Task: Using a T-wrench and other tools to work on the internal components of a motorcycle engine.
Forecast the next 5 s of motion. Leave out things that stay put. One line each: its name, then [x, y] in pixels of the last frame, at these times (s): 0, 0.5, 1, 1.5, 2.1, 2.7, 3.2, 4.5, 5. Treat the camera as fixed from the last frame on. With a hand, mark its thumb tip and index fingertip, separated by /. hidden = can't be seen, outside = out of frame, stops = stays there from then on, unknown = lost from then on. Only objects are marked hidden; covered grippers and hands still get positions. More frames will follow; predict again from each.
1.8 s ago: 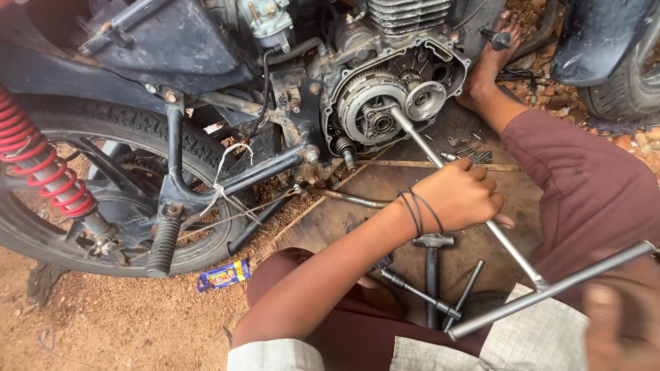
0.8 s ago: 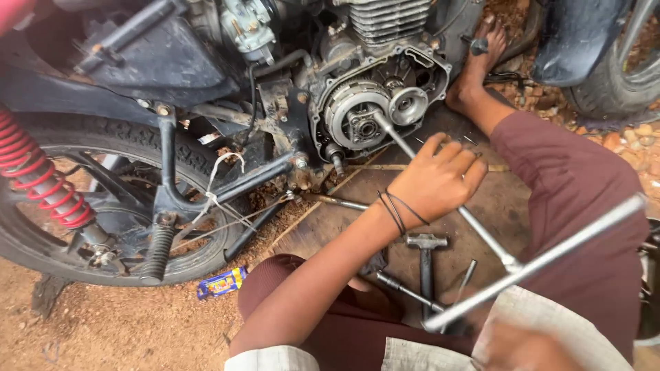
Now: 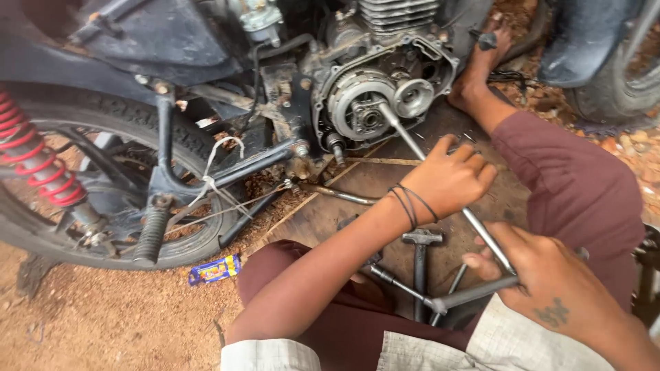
long steel T-handle socket wrench: [469, 215] [468, 207] [468, 206] [474, 201] [468, 207] [461, 207] [446, 238] [419, 241] [430, 227]
left hand: [477, 179]/[480, 170] [472, 175]/[480, 165] [474, 172]/[482, 163] [464, 164]/[466, 158] [464, 173]/[460, 170] [453, 173]/[452, 170] [439, 209]/[440, 201] [436, 220]/[447, 207] [437, 206]/[442, 195]
right hand: [477, 30]/[492, 19] [478, 35]/[494, 20] [459, 81]/[489, 54] [444, 73]/[479, 39] [526, 226]/[464, 246] [480, 264]/[472, 233] [487, 273]/[448, 264] [505, 276]/[560, 240] [455, 315]/[433, 311]

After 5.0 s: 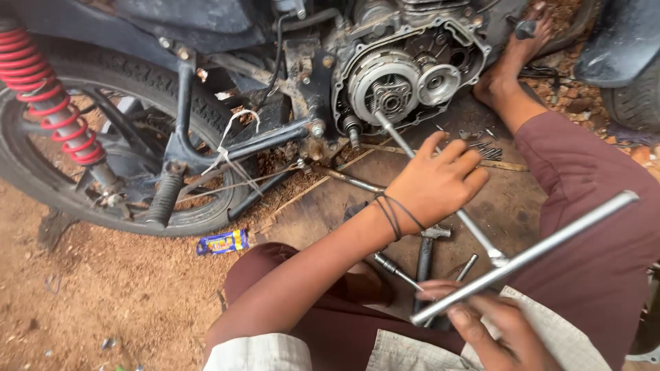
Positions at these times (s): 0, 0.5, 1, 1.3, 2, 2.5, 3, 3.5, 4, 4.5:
long steel T-handle socket wrench: [461, 214] [460, 224] [469, 224] [474, 220] [457, 224] [460, 228] [453, 217] [441, 230] [432, 236] [441, 230]
left hand: [471, 193]/[478, 183] [467, 199]/[465, 193] [470, 195]/[467, 190] [468, 196]/[466, 192] [452, 198]/[446, 193] [444, 198]/[443, 198] [442, 198]/[441, 191] [454, 212]/[492, 183] [448, 213]/[468, 190] [447, 198]/[467, 180]
right hand: [479, 307]/[453, 300] [486, 280]/[481, 263] [525, 274]/[536, 239] [508, 277]/[497, 243] [510, 274]/[477, 259] [513, 280]/[566, 247] [448, 264]/[450, 231] [546, 260]/[541, 237] [437, 303]/[438, 290] [481, 264]/[411, 249]

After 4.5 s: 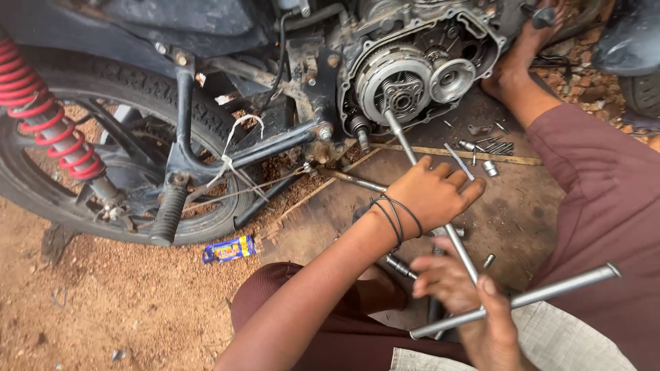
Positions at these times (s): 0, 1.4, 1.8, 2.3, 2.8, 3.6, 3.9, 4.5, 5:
long steel T-handle socket wrench: [456, 240] [479, 228] [478, 229] [471, 230] [459, 224] [459, 230] [458, 234] [447, 209] [467, 218]
left hand: [460, 203]/[481, 183] [475, 198]/[481, 191] [475, 199]/[480, 191] [486, 210]/[501, 200] [470, 205]/[482, 197] [467, 198]/[474, 192] [459, 206]/[463, 203] [478, 211]/[487, 181] [460, 181]/[485, 163]
right hand: [503, 283]/[424, 263] [481, 47]/outside [481, 81]/[499, 43] [514, 8]/outside [506, 51]/[530, 36] [484, 209]/[500, 192] [476, 312]/[425, 296] [442, 312]/[398, 273] [499, 84]/[530, 62]

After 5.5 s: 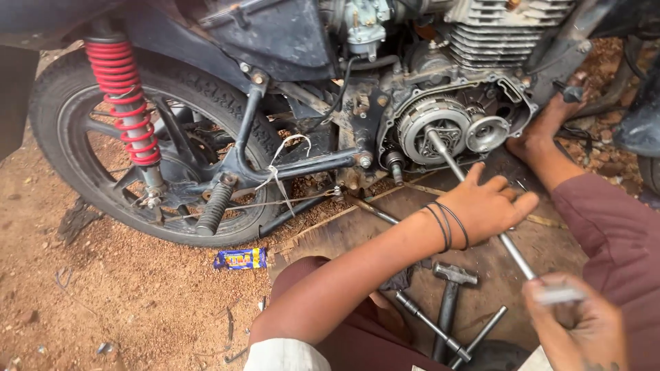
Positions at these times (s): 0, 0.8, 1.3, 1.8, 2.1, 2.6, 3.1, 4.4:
long steel T-handle socket wrench: [503, 238] [494, 226] [495, 246] [462, 180] [473, 255] [464, 269] [479, 260] [477, 260]
left hand: [507, 211]/[522, 197] [492, 221]/[517, 204] [510, 233]/[532, 221] [496, 231]/[495, 228] [488, 257]/[491, 254] [474, 247]/[472, 244] [479, 240]/[477, 239] [472, 227]/[495, 211]
right hand: [574, 78]/[554, 69] [542, 121]/[598, 104] [534, 290]/[609, 265] [468, 247]/[491, 234] [484, 286]/[508, 284] [513, 292]/[490, 326] [515, 326]/[500, 277] outside

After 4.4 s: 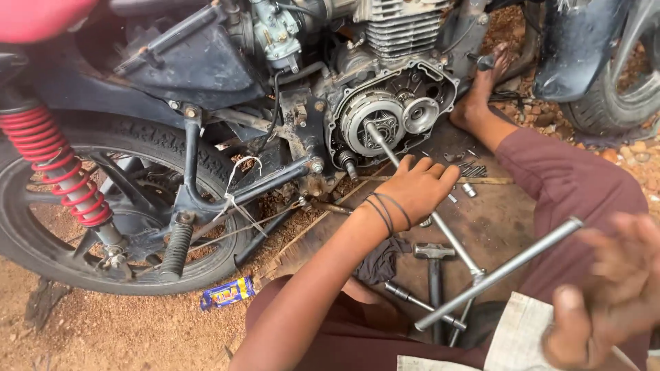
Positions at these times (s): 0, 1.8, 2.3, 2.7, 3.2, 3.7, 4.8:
long steel T-handle socket wrench: [440, 224] [438, 219] [471, 215] [460, 220] [440, 230] [421, 240] [435, 229]
left hand: [433, 197]/[449, 178] [448, 211]/[451, 195] [470, 218]/[474, 214] unknown
right hand: [601, 265]/[606, 208] [470, 277]/[429, 263] unknown

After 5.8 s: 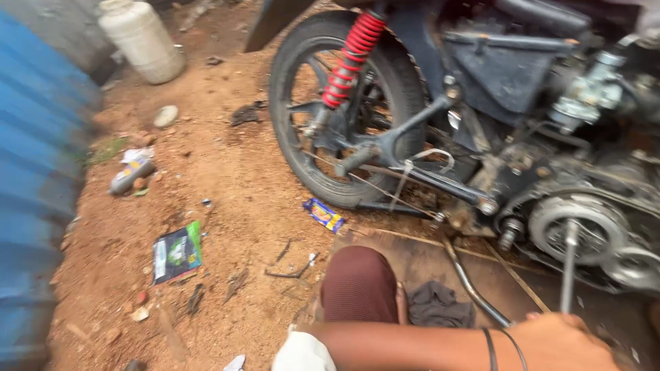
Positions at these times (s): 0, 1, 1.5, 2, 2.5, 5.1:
long steel T-handle socket wrench: [567, 295] [582, 334] [577, 348] [581, 336] [575, 350] [573, 345]
left hand: outside outside/[594, 346] outside/[575, 344] outside/[609, 343] outside outside
right hand: [505, 231]/[512, 215] outside/[570, 360] outside/[585, 370] outside/[578, 355] outside/[603, 338] [545, 283]/[564, 282]

